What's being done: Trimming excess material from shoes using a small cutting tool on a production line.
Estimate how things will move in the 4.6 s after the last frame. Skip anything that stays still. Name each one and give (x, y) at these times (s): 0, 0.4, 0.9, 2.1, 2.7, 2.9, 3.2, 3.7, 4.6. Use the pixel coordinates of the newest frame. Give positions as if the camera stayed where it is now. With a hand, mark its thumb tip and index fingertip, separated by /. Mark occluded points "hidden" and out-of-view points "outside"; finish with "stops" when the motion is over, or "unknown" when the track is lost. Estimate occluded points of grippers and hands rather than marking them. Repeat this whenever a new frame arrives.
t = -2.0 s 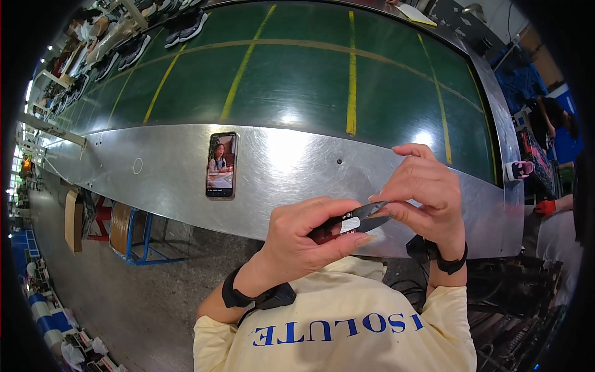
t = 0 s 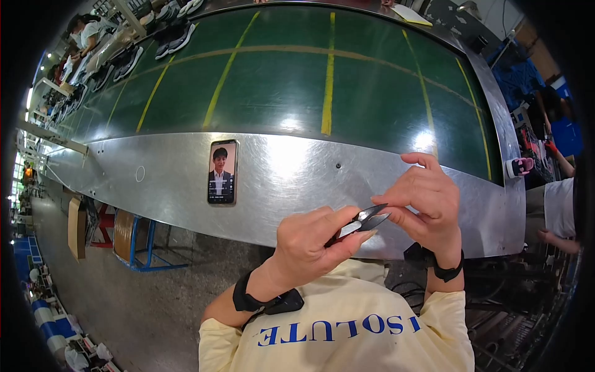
black thread snips: (358, 223) (362, 224) (361, 226) (320, 182) (332, 193) (332, 194) (330, 180) (343, 168) (344, 179)
left hand: (359, 233)/(358, 211) (361, 231)/(363, 210) (366, 241)/(366, 211) (315, 197)/(327, 184) (349, 204)/(349, 189) (352, 201)/(352, 192) (347, 187)/(349, 177) (362, 177)/(358, 175) (361, 188)/(358, 184)
right hand: (377, 211)/(381, 202) (384, 216)/(384, 209) (382, 222)/(385, 212) (378, 212)/(380, 208) (359, 200)/(356, 199) (359, 199)/(354, 197) (353, 183)/(348, 181) (359, 172)/(356, 177) (365, 175)/(366, 183)

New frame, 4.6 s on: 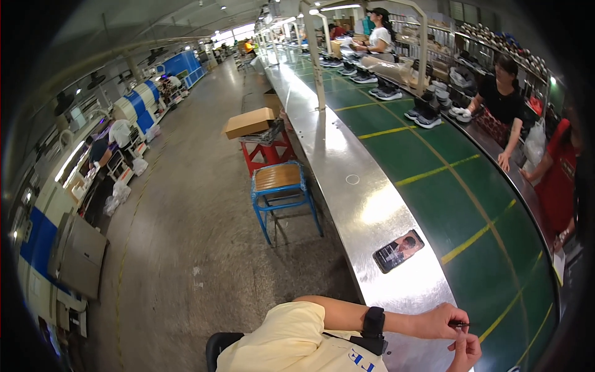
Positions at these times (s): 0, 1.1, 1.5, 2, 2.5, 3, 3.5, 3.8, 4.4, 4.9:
black thread snips: (458, 325) (446, 336) (447, 335) (445, 336) (445, 337) (448, 334) (448, 330) (453, 328) (443, 322) (462, 328)
left hand: (460, 336)/(459, 334) (441, 346)/(455, 333) (442, 345)/(453, 333) (440, 344)/(448, 333) (440, 345)/(448, 336) (444, 343)/(448, 337) (447, 339)/(449, 338) (452, 337)/(457, 331) (448, 335)/(449, 331) (459, 334)/(461, 329)
right hand: (461, 335)/(456, 340) (462, 342)/(471, 339) (462, 341)/(471, 339) (462, 342)/(470, 339) (462, 343)/(472, 340) (466, 340)/(474, 337) (463, 344)/(471, 341) (460, 346)/(468, 343) (450, 337)/(454, 340) (460, 335)/(461, 335)

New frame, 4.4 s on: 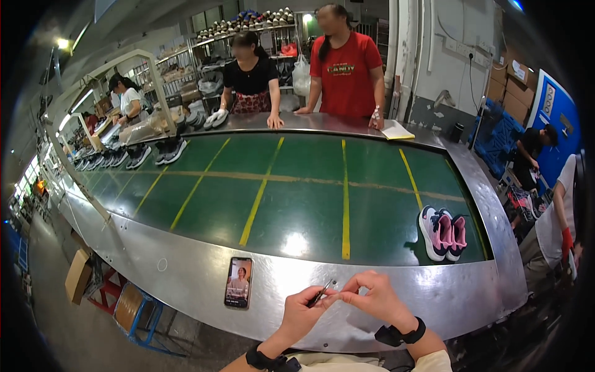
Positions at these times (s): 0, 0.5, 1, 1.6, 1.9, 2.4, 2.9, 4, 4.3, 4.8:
black thread snips: (318, 297) (340, 281) (327, 278) (321, 281) (315, 276) (354, 282) (424, 248) (336, 304) (334, 310) (367, 293)
pink and navy sneaker: (433, 233) (433, 233) (433, 233) (433, 233) (433, 233) (433, 233) (406, 225) (310, 281) (311, 285) (314, 286)
pink and navy sneaker: (455, 236) (455, 236) (455, 236) (455, 236) (455, 236) (455, 236) (430, 225) (339, 271) (349, 272) (349, 272)
left hand: (336, 298)/(334, 294) (344, 287)/(342, 282) (337, 280)/(336, 273) (335, 283)/(333, 283) (330, 279)/(328, 279) (362, 301)/(361, 281) (315, 311)/(316, 309) (324, 281)/(321, 271) (309, 253)/(303, 256) (311, 245)/(308, 241)
right hand: (340, 296)/(347, 293) (350, 280)/(352, 279) (342, 271)/(343, 270) (340, 275)/(339, 274) (348, 271)/(347, 271) (358, 270)/(356, 271) (418, 249)/(426, 238) (327, 313)/(333, 305) (326, 316)/(332, 307) (354, 296)/(353, 295)

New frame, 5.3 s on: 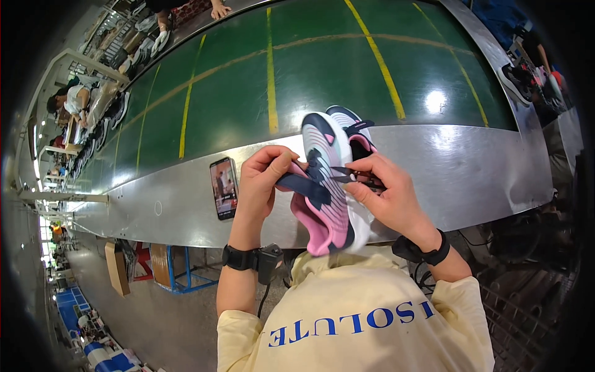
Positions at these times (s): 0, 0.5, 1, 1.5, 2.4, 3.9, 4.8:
black thread snips: (358, 177) (363, 216) (363, 206) (359, 206) (413, 144) (383, 150) (388, 143)
pink and navy sneaker: (325, 186) (338, 209) (345, 206) (340, 202) (313, 192) (299, 182) (299, 182)
pink and navy sneaker: (356, 135) (356, 135) (356, 135) (356, 135) (356, 135) (355, 161) (354, 165)
left hand: (287, 156)/(292, 157) (287, 180)/(301, 182) (304, 176)/(315, 176) (287, 184)/(298, 182) (305, 143)/(301, 140) (343, 126)/(345, 126) (341, 136)/(343, 131)
right hand: (348, 190)/(353, 169) (351, 234)/(358, 204) (352, 223)/(369, 199) (350, 222)/(365, 205) (395, 159)/(400, 153) (386, 151)/(380, 154) (365, 141)/(370, 146)

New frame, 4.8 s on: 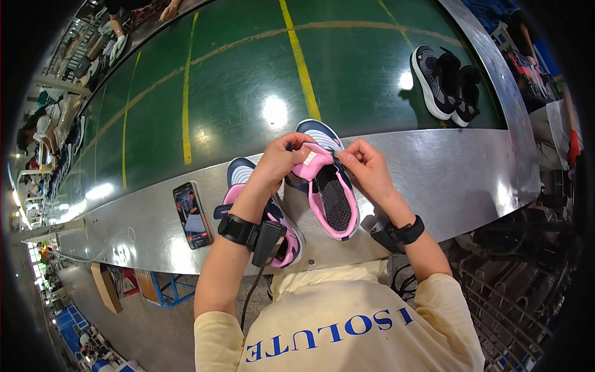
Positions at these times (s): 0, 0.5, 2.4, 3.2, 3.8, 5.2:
black thread snips: (366, 155) (370, 150) hidden hidden (387, 198) (387, 198)
pink and navy sneaker: (326, 181) (332, 176) (284, 10) stops
water bottle with blue cap: hidden hidden (222, 76) (238, 143) (260, 226) (262, 225)
left hand: (311, 150)/(313, 142) (319, 141)/(315, 137) (263, 215)/(253, 205) (265, 211)/(245, 200) (278, 240)/(222, 230) (279, 242)/(225, 234)
right hand: (338, 156)/(344, 161) (370, 156)/(375, 157) (256, 91)/(259, 58) (233, 172)/(229, 136) (270, 244)/(259, 221) (280, 245)/(265, 225)

